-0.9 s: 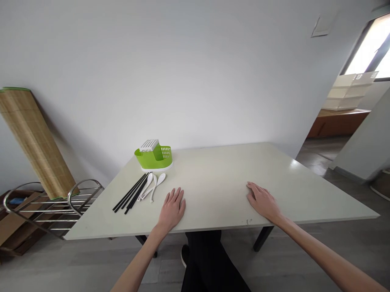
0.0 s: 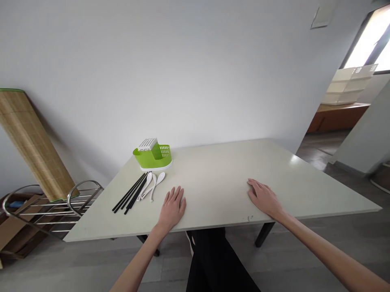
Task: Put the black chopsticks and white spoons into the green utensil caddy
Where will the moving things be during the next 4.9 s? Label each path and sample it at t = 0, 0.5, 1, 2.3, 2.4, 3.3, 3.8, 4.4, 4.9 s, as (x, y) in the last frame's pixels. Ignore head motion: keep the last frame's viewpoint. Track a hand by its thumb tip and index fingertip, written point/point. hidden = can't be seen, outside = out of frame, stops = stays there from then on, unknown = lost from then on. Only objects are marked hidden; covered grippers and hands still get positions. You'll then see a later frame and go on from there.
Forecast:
green utensil caddy: (153, 157) (153, 157) (155, 157) (208, 155) stops
left hand: (184, 201)/(185, 190) (160, 163)/(158, 158) (153, 156)/(146, 144) (206, 157)/(201, 140) (197, 162)/(193, 148) (196, 173)/(189, 162) (175, 183)/(176, 176) (130, 191)/(125, 196) unknown

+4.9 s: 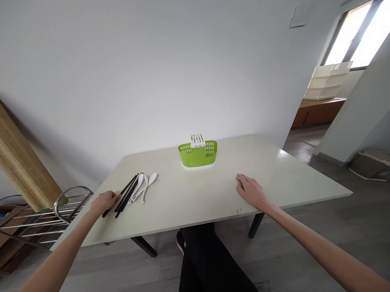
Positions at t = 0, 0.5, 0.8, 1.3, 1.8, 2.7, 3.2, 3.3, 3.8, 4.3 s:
pair of black chopsticks: (118, 192) (114, 192) (141, 165) (197, 179) (189, 179) (165, 153) (189, 130) (191, 131) (192, 131) (192, 135)
right hand: (240, 184)/(235, 178) (239, 184)/(234, 178) (239, 184)/(234, 178) (229, 185)/(225, 185) (205, 190)/(199, 198) (215, 187)/(211, 183) (227, 182)/(223, 180) stops

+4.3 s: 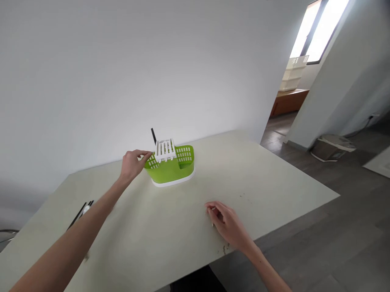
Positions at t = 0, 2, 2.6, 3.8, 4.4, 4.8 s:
pair of black chopsticks: hidden hidden (43, 237) (150, 199) (152, 228) (153, 253)
right hand: (209, 209)/(203, 209) (209, 218)/(207, 217) (210, 219)/(205, 217) (208, 217)/(206, 219) (185, 258)/(171, 277) (190, 279)/(178, 289)

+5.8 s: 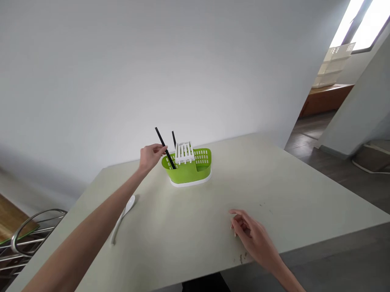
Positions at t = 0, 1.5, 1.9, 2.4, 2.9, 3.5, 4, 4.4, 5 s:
pair of black chopsticks: (166, 148) (174, 154) stops
pair of black chopsticks: hidden (94, 240) (89, 241) (68, 255) (74, 253) (119, 243) (141, 260) (152, 263) (149, 256)
left hand: (169, 147)/(165, 150) (102, 236)/(95, 235) (83, 249)/(86, 245) (66, 257)/(71, 249) (74, 255)/(75, 248) (126, 239)/(137, 228) (149, 260)/(158, 250) (161, 268)/(171, 258) (161, 263)/(167, 255)
right hand: (232, 221)/(228, 216) (235, 229)/(233, 223) (234, 227)/(232, 223) (233, 225)/(230, 221) (234, 225)/(231, 221) outside outside outside (172, 286)/outside

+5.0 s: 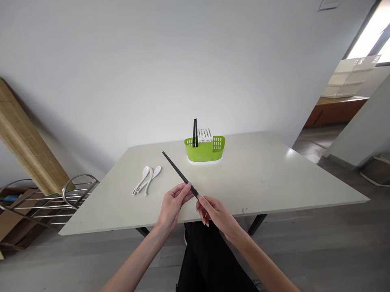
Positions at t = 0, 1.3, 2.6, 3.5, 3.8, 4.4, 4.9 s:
pair of black chopsticks: (185, 179) (188, 127) (187, 134) stops
white soup spoon: (147, 180) (147, 180) (147, 180) (148, 176) (150, 175) (149, 172) (187, 173)
left hand: (192, 185)/(192, 187) (189, 126)/(185, 129) (147, 177)/(139, 172) (152, 183)/(147, 175) (153, 183)/(151, 179) (148, 179)/(148, 180) (182, 184)/(182, 186)
right hand: (199, 194)/(198, 212) (215, 181)/(212, 189) (216, 184)/(215, 188) (217, 184)/(216, 188) (217, 184)/(216, 188) (217, 183)/(216, 187) (196, 176)/(196, 170)

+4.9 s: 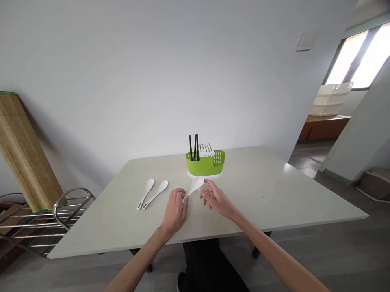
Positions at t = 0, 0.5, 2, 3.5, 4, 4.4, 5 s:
white soup spoon: (194, 187) (193, 151) (191, 150) (189, 159) (189, 160) (188, 159) (187, 156)
left hand: (186, 198)/(186, 200) (176, 198)/(176, 199) (180, 206)/(181, 210) (181, 207)/(182, 212) (181, 207)/(182, 212) (181, 207)/(181, 212) (165, 201)/(166, 198)
right hand: (201, 191)/(201, 185) (201, 146)/(200, 147) (190, 143)/(189, 139) (188, 156)/(188, 156) (183, 155)/(188, 160) (181, 154)/(186, 159) (193, 154)/(193, 154)

